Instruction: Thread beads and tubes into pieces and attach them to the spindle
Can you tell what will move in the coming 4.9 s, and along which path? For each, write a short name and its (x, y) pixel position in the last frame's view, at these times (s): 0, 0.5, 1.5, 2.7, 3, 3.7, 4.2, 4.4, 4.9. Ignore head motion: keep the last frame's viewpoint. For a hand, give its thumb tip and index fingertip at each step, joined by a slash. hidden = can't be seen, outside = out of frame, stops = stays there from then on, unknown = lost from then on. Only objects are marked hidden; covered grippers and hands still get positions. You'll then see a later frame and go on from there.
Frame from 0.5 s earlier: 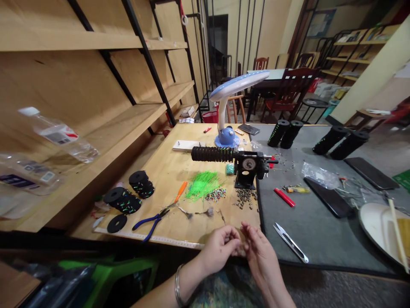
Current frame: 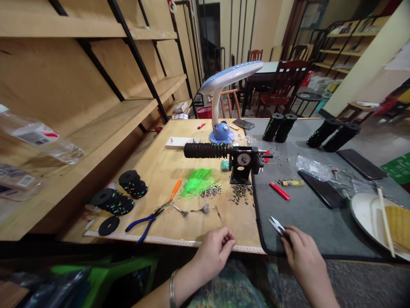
silver thread snips: (279, 228) (258, 243) (272, 224) (249, 225) stops
left hand: (233, 241)/(234, 247) (231, 240)/(234, 245) (227, 235)/(226, 240) (173, 257)/(178, 257) (176, 271)/(185, 259) (170, 279)/(175, 255) (181, 265)/(176, 240) (180, 266)/(180, 242) (178, 265)/(180, 243)
right hand: (283, 237)/(283, 233) (262, 249)/(259, 251) (273, 228)/(274, 223) (196, 240)/(197, 247) (190, 238)/(192, 244) (181, 238)/(183, 243) (184, 239)/(185, 244) (195, 238)/(195, 244) (204, 237)/(211, 246)

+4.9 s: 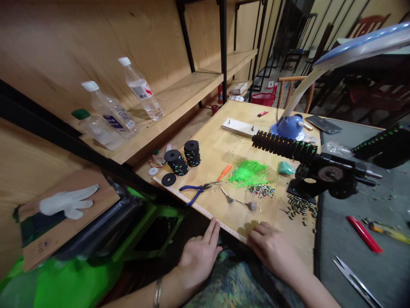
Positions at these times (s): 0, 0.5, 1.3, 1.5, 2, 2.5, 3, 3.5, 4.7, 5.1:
left hand: (214, 244)/(219, 224) (214, 243)/(218, 224) (214, 244)/(217, 224) (221, 236)/(222, 221) (252, 234)/(253, 241) (249, 230)/(248, 235) (252, 230)/(251, 236) (248, 223)/(245, 229) (264, 234)/(269, 221) (260, 222)/(260, 226)
right hand: (249, 236)/(253, 248) (254, 241)/(255, 254) (258, 238)/(260, 247) (260, 236)/(259, 244) (262, 237)/(260, 240) (264, 233)/(262, 239) (260, 230)/(259, 238) (266, 230)/(265, 233) (268, 230)/(253, 215) (277, 231)/(261, 214)

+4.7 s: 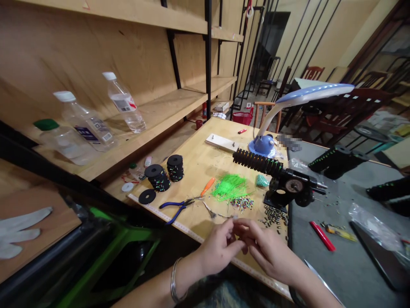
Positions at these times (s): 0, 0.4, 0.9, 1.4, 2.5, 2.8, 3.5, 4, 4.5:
left hand: (243, 245)/(247, 232) (239, 234)/(239, 238) (238, 232)/(237, 235) (237, 231)/(235, 235) (233, 230)/(232, 236) (233, 229)/(233, 236) (233, 230)/(234, 237) (235, 232)/(235, 237) (234, 235)/(234, 239)
right hand: (246, 240)/(233, 227) (254, 241)/(240, 225) (254, 233)/(248, 235) (256, 228)/(253, 234) (248, 226)/(247, 233) (248, 228)/(242, 228) (246, 230)/(244, 237) stops

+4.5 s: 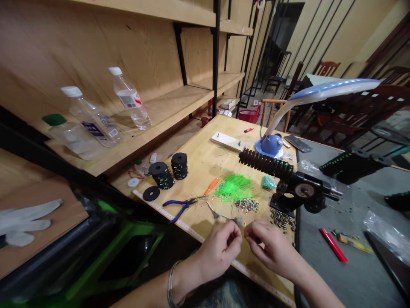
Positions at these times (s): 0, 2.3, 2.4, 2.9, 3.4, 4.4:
black winder crank handle: hidden (335, 201) (327, 199) (318, 211) (326, 226) (336, 225)
right hand: (250, 236)/(248, 244) (341, 210)/(336, 195) (337, 205)/(329, 194) (326, 217)/(316, 210) (330, 230)/(324, 224) (340, 231)/(336, 226)

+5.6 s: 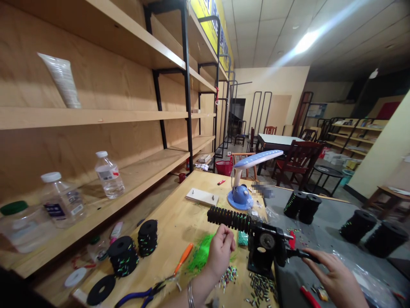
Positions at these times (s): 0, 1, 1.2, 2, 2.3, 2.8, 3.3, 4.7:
black winder crank handle: (300, 254) (296, 241) (296, 241) (293, 238) (298, 238) stops
left hand: (234, 229)/(231, 239) (230, 228)/(231, 238) (230, 230)/(231, 239) (230, 228)/(232, 236) (230, 228)/(231, 235) (230, 228)/(230, 235) (230, 227)/(230, 235) (230, 237)/(232, 245)
right hand: (304, 259)/(302, 252) (298, 242)/(297, 238) (297, 242)/(296, 238) (295, 238)/(294, 235) (299, 239)/(299, 232) outside (253, 298)/(250, 303) (237, 225)/(237, 230)

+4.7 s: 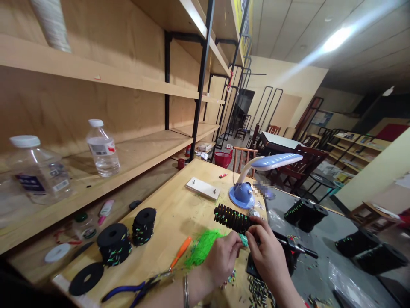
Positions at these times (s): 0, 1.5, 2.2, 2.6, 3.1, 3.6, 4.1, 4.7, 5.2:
left hand: (239, 243)/(241, 252) (237, 236)/(240, 244) (238, 234)/(238, 243) (237, 235)/(239, 243) (238, 235)/(239, 243) (237, 234)/(238, 243) (241, 234)/(244, 243) (237, 235)/(239, 242) (237, 233)/(238, 241)
right hand: (249, 231)/(248, 237) (256, 219)/(253, 222) (247, 230)/(246, 235) (247, 230)/(246, 235) (245, 228)/(245, 233) (244, 228)/(243, 230) (251, 228)/(246, 228) (246, 229)/(247, 228) (245, 226)/(247, 230)

